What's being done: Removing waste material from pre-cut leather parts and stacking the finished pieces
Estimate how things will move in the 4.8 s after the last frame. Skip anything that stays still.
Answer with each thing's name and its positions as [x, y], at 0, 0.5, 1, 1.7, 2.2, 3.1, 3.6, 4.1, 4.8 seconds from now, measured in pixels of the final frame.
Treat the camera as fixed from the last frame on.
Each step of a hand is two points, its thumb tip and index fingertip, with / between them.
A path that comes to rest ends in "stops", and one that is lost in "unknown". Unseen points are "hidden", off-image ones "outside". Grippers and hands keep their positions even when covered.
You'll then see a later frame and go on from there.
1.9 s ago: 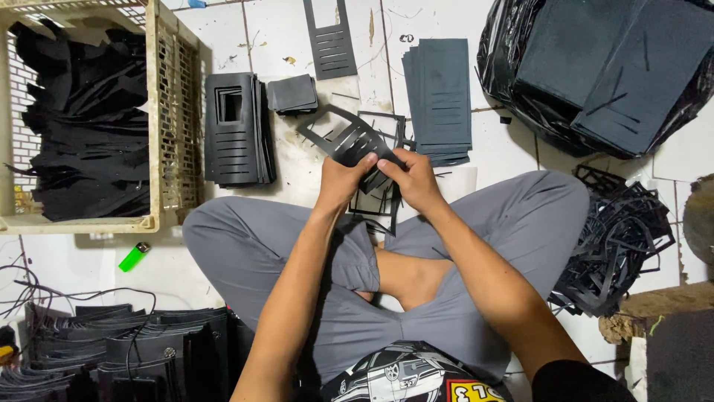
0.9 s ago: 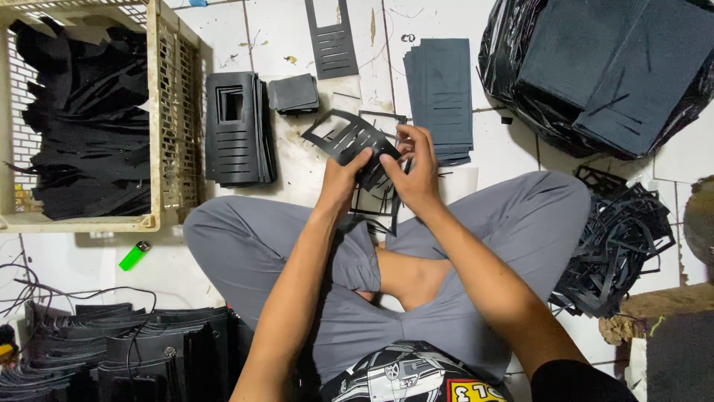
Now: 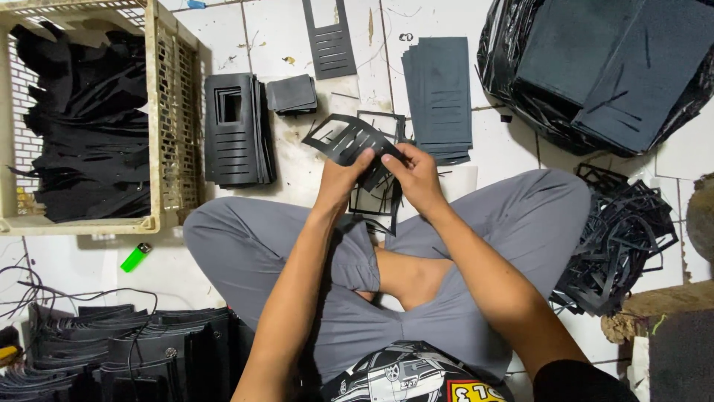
black slotted leather panel with window: [353, 141] [356, 152] [349, 146] [352, 147] [351, 144] [347, 141] [345, 142] [387, 164] [356, 137]
left hand: [373, 151]/[360, 137] [371, 161]/[369, 152] [376, 157]/[366, 145] [373, 159]/[368, 149] [374, 157]/[365, 142] [371, 152]/[361, 137] [375, 158]/[361, 147] [386, 197]/[384, 190] [323, 166]/[325, 156]
right hand: [382, 159]/[383, 157] [380, 167]/[378, 174] [376, 168]/[379, 169] [380, 170]/[379, 174] [382, 163]/[386, 149] [359, 175]/[374, 142] [407, 140]/[396, 153] [412, 135]/[393, 133] [381, 131]/[379, 115]

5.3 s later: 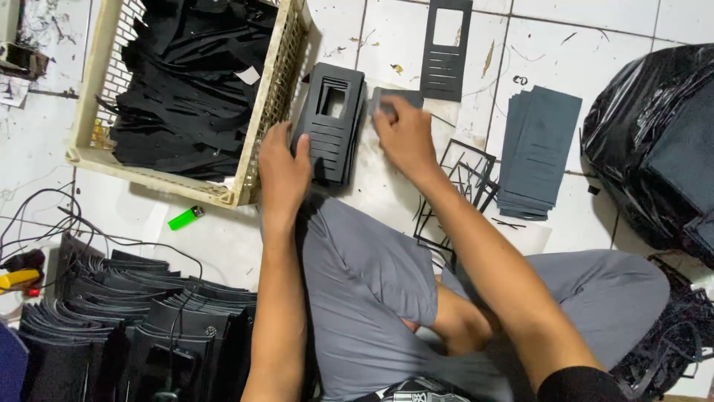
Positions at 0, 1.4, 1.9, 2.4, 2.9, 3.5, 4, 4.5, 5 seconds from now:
black slotted leather panel with window: [330, 121] [348, 140] stops
bunch of leather border offcuts: [455, 195] [455, 195] [455, 195] [459, 201] [665, 296] [667, 372] [689, 367] stops
left hand: [306, 138]/[293, 124] [525, 215]/[524, 176] [482, 185]/[482, 163] [450, 206]/[452, 194] [524, 257]/[530, 247] [522, 274]/[528, 263] [512, 333]/[501, 288] [388, 291]/[377, 287] [482, 227]/[488, 187]
right hand: [371, 116]/[371, 103] [562, 203]/[562, 193] [524, 207]/[517, 207] [460, 207]/[458, 209] [634, 328]/[615, 312] [668, 386]/[703, 394] [547, 248]/[558, 236] [554, 208]/[576, 200] [544, 209]/[562, 202]

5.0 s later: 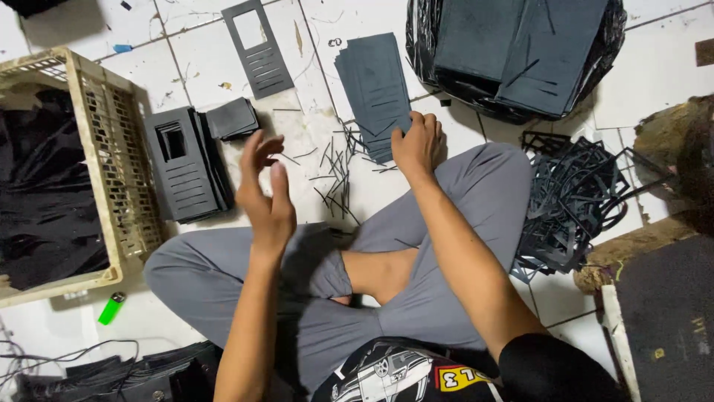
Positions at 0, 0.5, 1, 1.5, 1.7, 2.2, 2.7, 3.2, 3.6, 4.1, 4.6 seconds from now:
black slotted leather panel with window: [378, 86] [378, 86] [378, 86] [378, 86] [378, 86] [380, 87] [329, 172] [342, 165] [349, 170] [335, 174] [333, 179]
small rectangular leather cutout: hidden hidden hidden hidden hidden [385, 66] [346, 140] [372, 146] [380, 148] [368, 136] [312, 148]
left hand: [274, 170]/[258, 134] [314, 161]/[312, 145] [312, 165]/[313, 151] [310, 166]/[312, 150] [309, 166]/[311, 151] [310, 163]/[312, 150] [305, 151]/[320, 149] [325, 162]/[335, 151] [338, 170]/[336, 167] [312, 163]/[297, 152] [279, 158]/[288, 168]
right hand: [399, 130]/[412, 117] [397, 131]/[413, 116] [398, 129]/[417, 120] [404, 128]/[412, 124] [400, 129]/[409, 127] [406, 115]/[412, 114] [319, 222]/[314, 213] [371, 147]/[375, 146] [384, 150]/[387, 146] [372, 145]/[378, 137] [322, 152]/[319, 130]

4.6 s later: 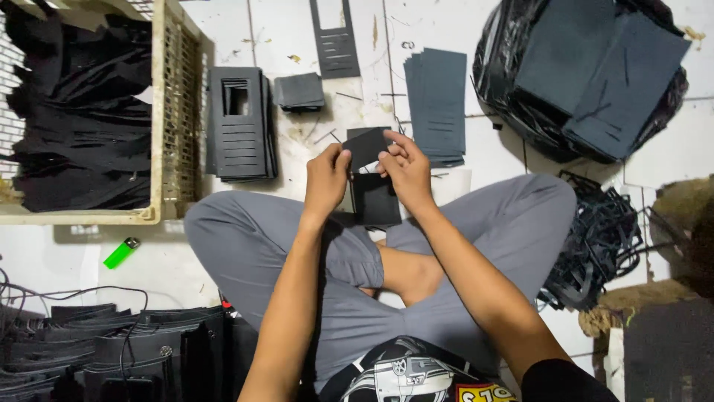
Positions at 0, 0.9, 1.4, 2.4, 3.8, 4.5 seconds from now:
black slotted leather panel with window: [374, 181] [374, 181] [374, 181] [375, 184] [387, 167] [378, 164]
small rectangular leather cutout: [367, 147] [305, 96] stops
left hand: [345, 151]/[350, 162] [244, 247]/[248, 213] [332, 279]/[334, 243] [355, 180]/[346, 172] [375, 172]/[376, 179] [363, 168]/[366, 173]
right hand: [382, 154]/[385, 133] [411, 185]/[407, 178] [419, 185]/[414, 177] [401, 182]/[402, 176] [405, 177]/[423, 144] [444, 158]/[433, 156]

